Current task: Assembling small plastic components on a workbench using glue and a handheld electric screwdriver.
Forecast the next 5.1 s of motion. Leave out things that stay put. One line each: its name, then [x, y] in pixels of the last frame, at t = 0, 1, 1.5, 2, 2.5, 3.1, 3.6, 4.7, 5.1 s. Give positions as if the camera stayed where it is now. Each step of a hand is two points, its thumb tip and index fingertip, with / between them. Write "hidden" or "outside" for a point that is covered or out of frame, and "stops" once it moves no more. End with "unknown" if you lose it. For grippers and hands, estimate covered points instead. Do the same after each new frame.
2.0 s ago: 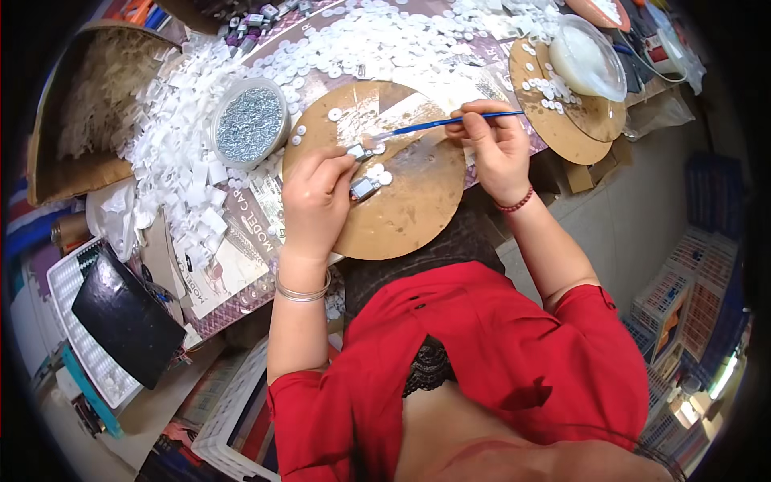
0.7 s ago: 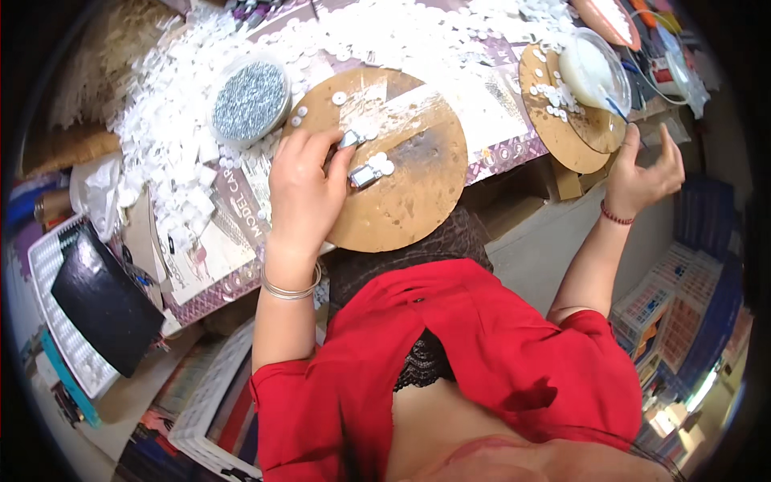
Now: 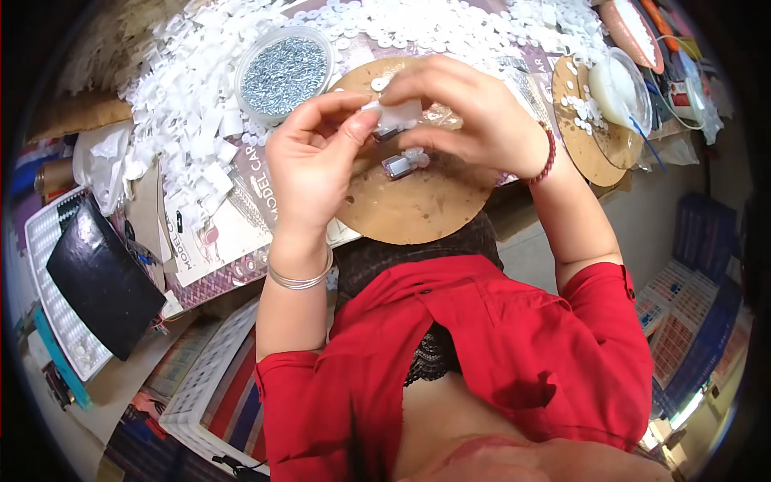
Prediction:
small motor in white gearbox: [385, 125] [388, 125] [394, 123] [414, 131] [384, 124] stops
left hand: [376, 121]/[364, 96] [383, 141]/[382, 117] [385, 143]/[380, 118] [402, 142]/[403, 123] [409, 189]/[399, 181] [411, 182]/[400, 151] [313, 106]/[310, 94] [385, 160]/[380, 155] [419, 173]/[410, 159]
right hand: [407, 135]/[395, 98] [396, 128]/[409, 109] outside [429, 144]/[435, 129] [427, 192]/[426, 176] [430, 163]/[429, 146] [385, 104]/[389, 97] [412, 114]/[411, 105] [397, 121]/[405, 111]

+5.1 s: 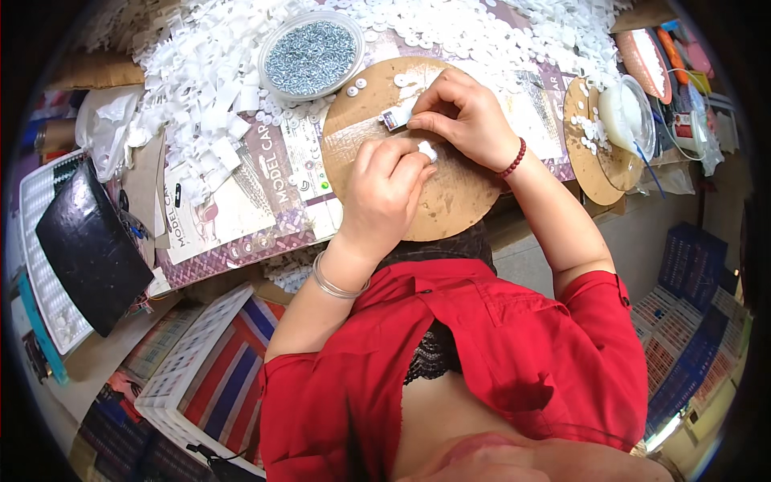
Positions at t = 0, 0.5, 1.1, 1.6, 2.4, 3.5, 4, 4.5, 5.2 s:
orange electric screwdriver: hidden hidden [550, 30] [557, 48] hidden outside stops
small motor in white gearbox: [424, 152] [409, 130] [414, 125] [411, 129] hidden hidden hidden hidden hidden
white plastic gearbox housing: hidden hidden hidden hidden hidden [407, 162] [407, 162] [426, 160] [427, 159]
left hand: [429, 173]/[424, 158] [419, 142]/[396, 100] [422, 139]/[403, 103] [422, 141]/[400, 102] [209, 184]/[194, 172] [387, 134]/[386, 122] [386, 133]/[392, 114] [422, 172]/[418, 148] [408, 155]/[398, 126]

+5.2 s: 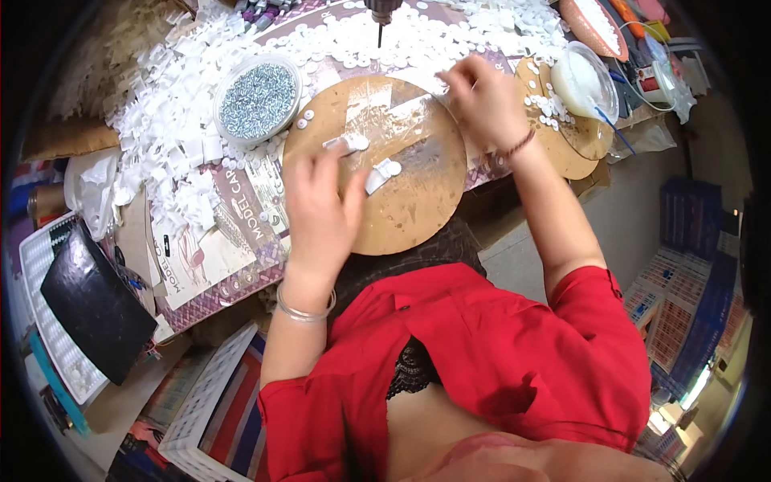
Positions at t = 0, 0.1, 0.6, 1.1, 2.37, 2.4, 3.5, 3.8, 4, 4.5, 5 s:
left hand: [364, 174]/[348, 149] [355, 158]/[339, 136] [355, 154]/[345, 138] [379, 185]/[368, 170] [309, 158]/[302, 157] [310, 159]/[303, 157] [337, 177]/[357, 147] [335, 178]/[350, 146] [337, 180]/[351, 148] [364, 169]/[348, 153] unknown
right hand: [434, 86]/[448, 89] [442, 67]/[454, 71] [367, 117]/[377, 114] [402, 147]/[401, 138] [446, 69]/[447, 64] [442, 69]/[444, 63] [416, 91]/[416, 83] [354, 132]/[363, 125] [354, 135]/[364, 126] [377, 159]/[373, 162] [394, 173]/[390, 161]

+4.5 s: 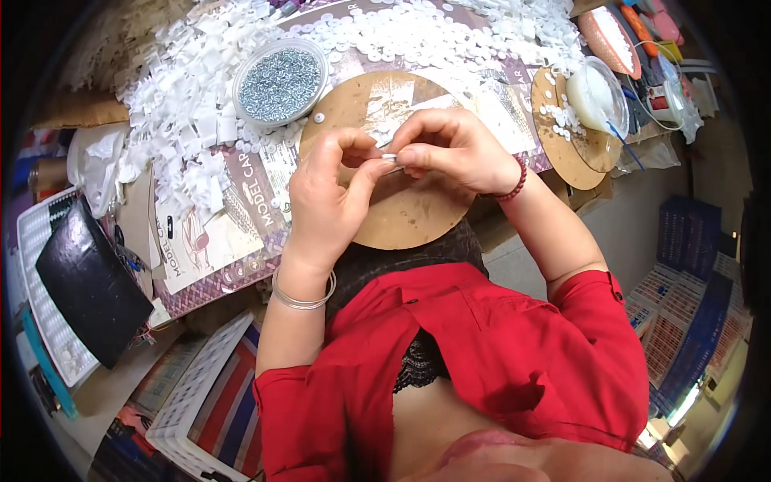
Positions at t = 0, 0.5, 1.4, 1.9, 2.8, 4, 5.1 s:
right hand: [398, 154]/[393, 156] [410, 170]/[407, 157] [339, 47]/[325, 41] outside outside [387, 138]/[380, 104] [389, 210]/[375, 199]

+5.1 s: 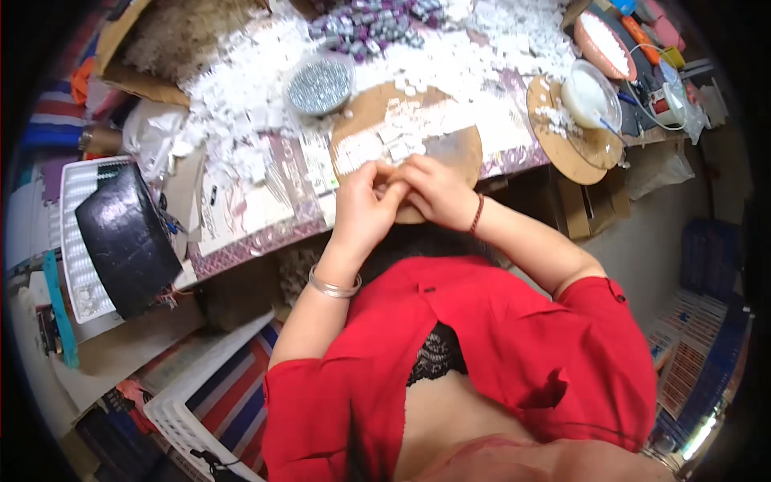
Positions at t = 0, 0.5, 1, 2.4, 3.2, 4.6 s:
blue glue brush: [614, 133] [614, 133] [614, 133] [614, 133] [499, 135] [621, 137]
small silver motor with purple cap: hidden [406, 169] [392, 140] [396, 135] stops
left hand: [404, 189]/[397, 179] [399, 177]/[392, 158] [393, 150]/[385, 136] [387, 171]/[392, 160] [385, 145]/[387, 139] [387, 165]/[387, 156]
right hand: [406, 197]/[394, 185] [423, 138]/[412, 133] [410, 49]/[412, 45] [617, 164]/[647, 172] [529, 143]/[526, 131] [487, 31]/[491, 31]

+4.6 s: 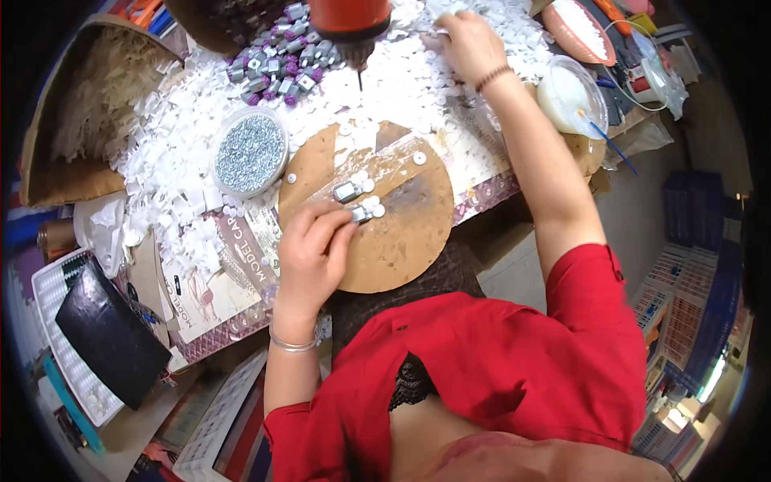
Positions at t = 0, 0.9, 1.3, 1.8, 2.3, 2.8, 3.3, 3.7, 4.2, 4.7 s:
white plastic gearbox housing: [352, 189] [358, 184] [353, 187] [334, 174] stops
small silver motor with purple cap: [346, 192] [350, 188] [340, 185] [326, 181] stops
left hand: [343, 226]/[342, 218] [346, 202]/[341, 182] [342, 200]/[338, 185] [329, 199]/[315, 180] [367, 226]/[334, 197] [358, 233]/[344, 206] [360, 223]/[356, 206] stops
right hand: [440, 30]/[445, 28] [377, 187]/[358, 167] [375, 183]/[369, 172] [473, 47]/[469, 39] [395, 138]/[398, 115] [376, 213]/[364, 193] [377, 204]/[374, 191] [368, 205]/[368, 186] [378, 209]/[377, 195] unknown

